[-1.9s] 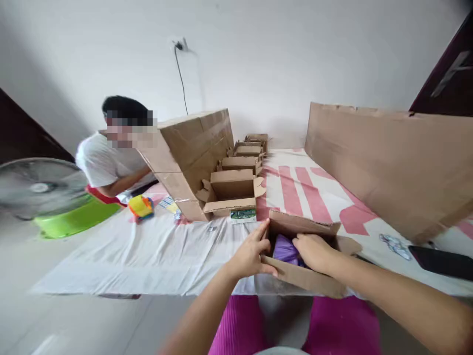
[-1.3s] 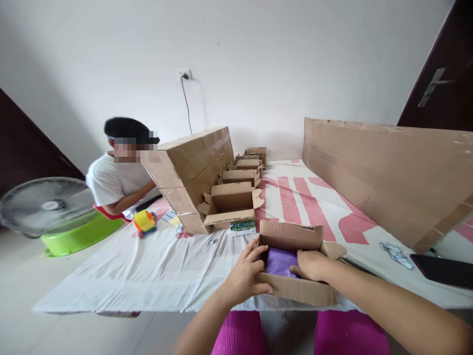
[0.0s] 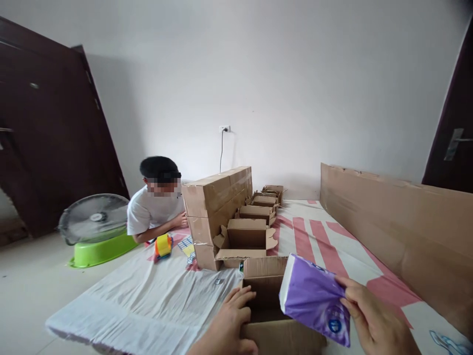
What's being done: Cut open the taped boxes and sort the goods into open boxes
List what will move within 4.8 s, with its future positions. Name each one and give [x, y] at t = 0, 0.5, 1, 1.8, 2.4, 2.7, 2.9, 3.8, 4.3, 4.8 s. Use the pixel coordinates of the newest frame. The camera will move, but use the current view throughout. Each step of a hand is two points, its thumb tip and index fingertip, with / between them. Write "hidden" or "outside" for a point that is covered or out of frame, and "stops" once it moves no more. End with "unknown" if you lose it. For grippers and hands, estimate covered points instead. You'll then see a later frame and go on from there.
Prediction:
small brown cardboard box: [273, 311] [290, 318] [290, 318] [289, 285] [285, 276] [283, 270] [291, 269] [317, 273] [324, 275] [327, 280]
purple tissue pack: [316, 299] [297, 282] [296, 218] [381, 327] [342, 347] [331, 339] [327, 337] stops
left hand: outside/[252, 329] [290, 301]/[276, 250] [299, 225]/[285, 211] [257, 316]/[269, 272] unknown
right hand: [345, 301]/[336, 291] [322, 303]/[335, 264] [300, 223]/[302, 218] [405, 337]/[374, 309] [352, 343]/[346, 328] [343, 339]/[348, 326] [338, 342]/[334, 328] [323, 315]/[323, 314] [324, 317]/[321, 318] [327, 330]/[320, 333]

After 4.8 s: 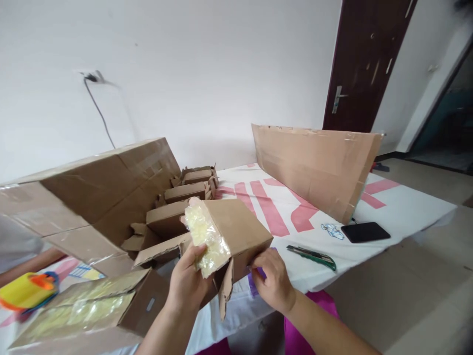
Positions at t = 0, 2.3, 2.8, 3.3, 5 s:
small brown cardboard box: [231, 242] [195, 321] [191, 313] [200, 293] [191, 223]
purple tissue pack: [255, 282] [255, 282] [255, 282] [255, 282] [231, 274]

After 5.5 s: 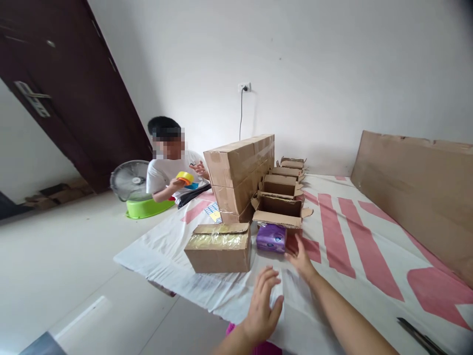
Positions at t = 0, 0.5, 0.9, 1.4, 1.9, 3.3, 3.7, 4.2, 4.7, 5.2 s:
purple tissue pack: [271, 238] [271, 238] [271, 238] [271, 238] [291, 240] [278, 235] stops
cardboard box with yellowish tape: [219, 248] [220, 248] [230, 260] [273, 307] [345, 306] [311, 281] stops
left hand: [275, 290]/[277, 279] [188, 241]/[192, 239] [198, 260]/[203, 255] [233, 295]/[237, 282] [289, 255]/[291, 254] [287, 270]/[279, 248] stops
right hand: [283, 252]/[290, 234] [285, 271]/[287, 260] [298, 300]/[296, 272] [303, 349]/[324, 307] [381, 341]/[401, 322] [360, 317]/[360, 307] [362, 317]/[363, 312] [361, 308]/[363, 310] outside outside

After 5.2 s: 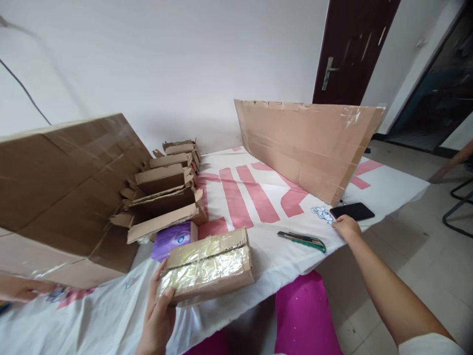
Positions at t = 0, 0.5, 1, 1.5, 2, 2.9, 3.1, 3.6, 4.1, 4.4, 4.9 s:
cardboard box with yellowish tape: [208, 266] [214, 269] [212, 270] [211, 272] [209, 277] [212, 273] [214, 272] [215, 272] [212, 275] [211, 275] [213, 278]
green utility knife: [303, 241] [292, 237] [286, 236] [242, 250] [235, 251] [248, 248] [244, 250] [249, 246] [277, 235] [286, 244] [277, 259]
left hand: [171, 280]/[167, 261] [174, 291]/[164, 273] [174, 286]/[175, 275] [174, 280]/[184, 270] [175, 280]/[186, 271] [178, 281]/[187, 266] [178, 280]/[187, 265] [180, 282]/[186, 266] [190, 269]/[183, 276] [212, 280]/[198, 289] [214, 309]/[205, 317]
right hand: [333, 218]/[337, 218] [291, 239]/[289, 233] [283, 238]/[281, 230] [235, 252]/[216, 252] [216, 258]/[204, 260] [232, 252]/[217, 252] [228, 252]/[212, 255] [234, 248]/[220, 248] [276, 233]/[272, 225] [288, 243]/[281, 236] [255, 228]/[253, 226]

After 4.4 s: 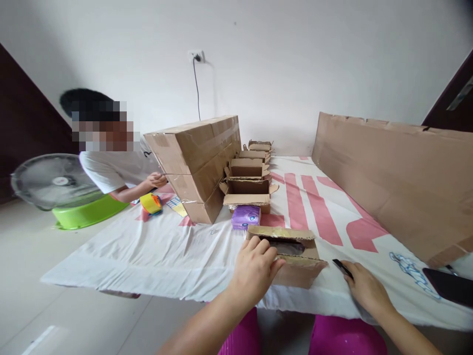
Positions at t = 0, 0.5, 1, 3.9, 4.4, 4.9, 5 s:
cardboard box with yellowish tape: [285, 256] [282, 260] [278, 264] [259, 258] [260, 263] [265, 267] [263, 262]
green utility knife: [347, 273] [394, 297] stops
pink wet wipes pack with white lid: [285, 248] [285, 248] [285, 248] [258, 257] [256, 256] [280, 248] [290, 246]
left hand: [284, 261]/[273, 261] [279, 286]/[274, 287] [276, 295]/[278, 287] [258, 278]/[262, 273] [256, 279]/[259, 283] [257, 276]/[264, 273] [255, 272]/[260, 272]
right hand: [348, 273]/[340, 262] [330, 239]/[326, 236] [279, 230]/[274, 232] [254, 257]/[255, 251] [268, 270]/[262, 248] [292, 248]/[286, 225] [300, 243]/[297, 221]

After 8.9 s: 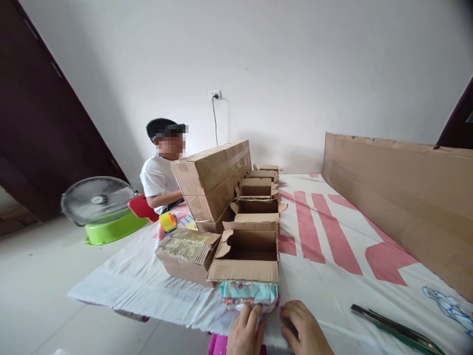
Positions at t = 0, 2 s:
pink wet wipes pack with white lid: [249, 295] [254, 284]
left hand: [255, 318]/[262, 307] [244, 295]/[227, 276]
right hand: [286, 329]/[278, 320] [295, 216]/[297, 214]

